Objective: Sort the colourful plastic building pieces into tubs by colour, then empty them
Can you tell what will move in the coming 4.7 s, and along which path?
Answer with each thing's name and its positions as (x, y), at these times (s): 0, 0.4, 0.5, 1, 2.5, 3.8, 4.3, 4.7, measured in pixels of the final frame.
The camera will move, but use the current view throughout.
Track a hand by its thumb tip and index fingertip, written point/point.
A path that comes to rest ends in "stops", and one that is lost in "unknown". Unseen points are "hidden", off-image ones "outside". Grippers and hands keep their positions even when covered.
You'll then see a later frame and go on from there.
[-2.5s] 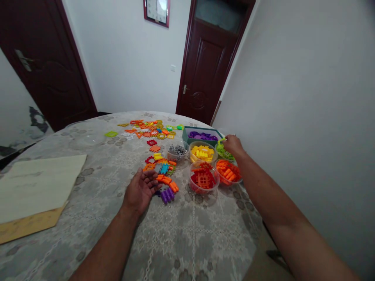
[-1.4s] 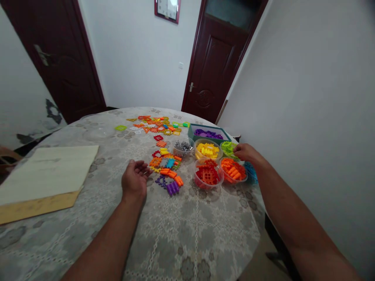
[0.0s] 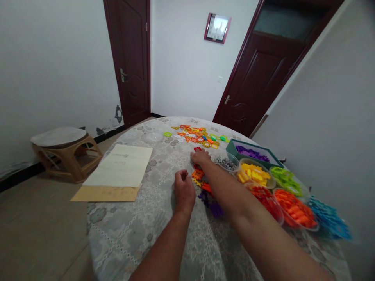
blue square tile: hidden hidden hidden hidden (206, 193) (218, 190) (211, 192) (205, 193)
red openwork square tile: (198, 150) (197, 160) (196, 162) (197, 172) (197, 172) (197, 172) (197, 172) hidden
left hand: (188, 177)/(187, 172) (209, 195)/(194, 176) (207, 195)/(194, 177) (205, 195)/(202, 183) (203, 187)/(206, 179) (216, 185)/(211, 178) (224, 189)/(213, 176) (213, 184)/(204, 173)
right hand: (192, 153)/(195, 152) (192, 168)/(194, 164) (193, 170)/(194, 168) (202, 179)/(200, 182) (206, 205)/(209, 187) (217, 200)/(214, 186) (216, 198)/(213, 183) (217, 202)/(218, 179)

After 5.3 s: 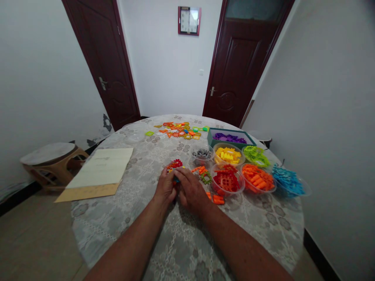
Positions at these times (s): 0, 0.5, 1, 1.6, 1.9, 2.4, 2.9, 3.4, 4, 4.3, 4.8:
yellow ridged block: (179, 171) (176, 169) (181, 174) (178, 168) (179, 169) (182, 170) (182, 170) (183, 171) (185, 174) (187, 176) (192, 176)
flat orange square tile: hidden (186, 162) (188, 170) (187, 168) (233, 160) (247, 173) (244, 173) (241, 177) (241, 177) (241, 177) hidden
flat orange square tile: hidden hidden hidden hidden (185, 169) (188, 171) (187, 170) (188, 170) (191, 174) stops
blue square tile: (173, 173) (169, 167) (174, 169) (172, 165) (173, 166) (176, 167) (176, 168) (176, 168) (179, 171) (181, 172) (185, 173)
red openwork square tile: hidden (174, 163) (175, 164) (175, 160) (176, 161) (177, 162) (176, 162) (177, 162) (181, 165) (181, 166) (184, 168)
left hand: (179, 170)/(175, 164) (175, 169)/(168, 160) (180, 173)/(175, 160) (178, 169)/(172, 157) (179, 169)/(173, 157) (182, 169)/(176, 159) (182, 169)/(176, 158) (181, 169)/(176, 158) (184, 171)/(180, 161) (186, 173)/(182, 162) (189, 175)/(186, 164)
right hand: (182, 189)/(174, 171) (193, 182)/(187, 168) (194, 176)/(191, 166) (191, 175)/(190, 164) (239, 165)/(238, 154) (253, 177)/(248, 173) (243, 175)/(244, 168) (247, 176)/(244, 171) (196, 184)/(194, 170) (190, 183)/(188, 174) (191, 182)/(190, 176)

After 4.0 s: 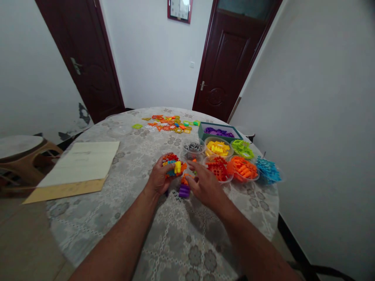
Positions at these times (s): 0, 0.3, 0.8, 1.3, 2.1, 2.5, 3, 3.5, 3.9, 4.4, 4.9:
yellow ridged block: (178, 167) (180, 169) (184, 168) (196, 164) hidden hidden hidden hidden hidden hidden hidden
flat orange square tile: (183, 167) (183, 167) (184, 167) (184, 167) (187, 167) (187, 167) (193, 164) (228, 164) (254, 162) (253, 161) (256, 158)
right hand: (189, 176)/(186, 163) (182, 176)/(180, 167) (184, 175)/(182, 169) (198, 166)/(196, 164) (221, 140)/(215, 135) (194, 164)/(191, 160) (197, 169)/(196, 171) (233, 163)/(230, 169) (261, 162)/(260, 160) (260, 161)/(259, 158) (263, 156)/(262, 155)

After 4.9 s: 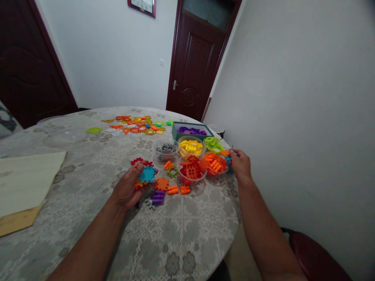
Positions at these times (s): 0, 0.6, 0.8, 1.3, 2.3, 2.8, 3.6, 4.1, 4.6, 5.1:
blue square tile: (148, 175) (149, 175) (148, 176) (150, 176) (197, 152) (249, 157) hidden hidden hidden hidden
yellow square tile: hidden hidden hidden hidden (145, 180) (146, 179) (147, 179) (147, 180) (151, 172) (197, 139)
red openwork square tile: (148, 165) (148, 165) (147, 165) (149, 168) (152, 170) (152, 171) (153, 171) (153, 173) stops
left hand: (146, 165)/(146, 164) (148, 166)/(147, 165) (147, 166)/(146, 165) (146, 167)/(149, 167) (148, 167)/(149, 167) (150, 168)/(150, 166) (149, 167)/(149, 168) (139, 164)/(151, 168) (143, 166)/(153, 170) (145, 167)/(150, 168)
right hand: (230, 151)/(229, 150) (223, 156)/(220, 155) (224, 156)/(220, 153) (168, 184)/(162, 172) (202, 158)/(199, 159) (254, 158)/(252, 160) (249, 165)/(249, 165) (175, 188)/(169, 176) (157, 179)/(152, 177) (202, 139)/(199, 142)

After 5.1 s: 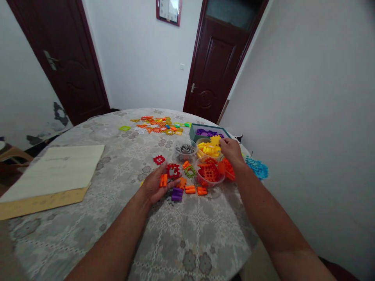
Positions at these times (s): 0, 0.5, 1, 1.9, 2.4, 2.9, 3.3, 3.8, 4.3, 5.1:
red openwork square tile: (173, 171) (175, 173) (189, 166) hidden hidden hidden hidden hidden hidden hidden
flat orange square tile: hidden hidden (175, 168) (176, 170) (184, 170) (220, 160) (245, 160) (242, 160) hidden hidden
orange ridged block: (163, 180) (165, 182) (167, 183) (167, 187) (167, 187) (164, 183) (163, 182) (163, 181) (163, 182) (166, 185)
left hand: (167, 164)/(171, 165) (168, 165)/(174, 167) (169, 166)/(174, 167) (171, 171)/(180, 167) (172, 172)/(181, 170) (169, 166)/(175, 167) (167, 164)/(173, 166) (167, 164)/(173, 166) (168, 164)/(172, 166) (170, 166)/(178, 169)
right hand: (221, 141)/(218, 144) (189, 165)/(186, 159) (198, 166)/(196, 167) (187, 175)/(182, 169) (192, 171)/(189, 169) (229, 167)/(225, 160) (253, 166)/(252, 161) (248, 164)/(246, 161) (245, 168)/(242, 165) (188, 181)/(184, 171)

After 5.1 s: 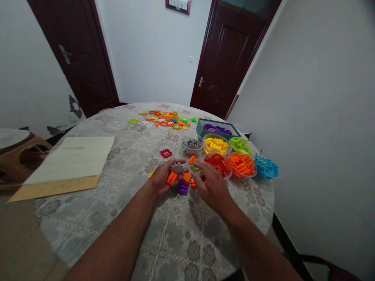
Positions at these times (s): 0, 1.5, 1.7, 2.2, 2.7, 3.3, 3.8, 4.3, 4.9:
orange ridged block: (172, 178) (183, 165) (187, 168) (233, 144) hidden hidden hidden hidden hidden
orange ridged block: (208, 185) (208, 185) (208, 185) (208, 185) (208, 185) (208, 185) hidden hidden (198, 194)
left hand: (177, 159)/(185, 162) (183, 166)/(181, 159) (184, 165)/(183, 161) (170, 157)/(168, 156) (171, 158)/(169, 157) (170, 158)/(168, 158) (167, 157)/(165, 157) (167, 158)/(166, 157) (159, 156)/(161, 154)
right hand: (195, 175)/(190, 165) (185, 169)/(182, 164) (188, 172)/(185, 167) (236, 146)/(233, 140) (242, 153)/(241, 150) (222, 174)/(217, 170) (210, 196)/(201, 186) unknown

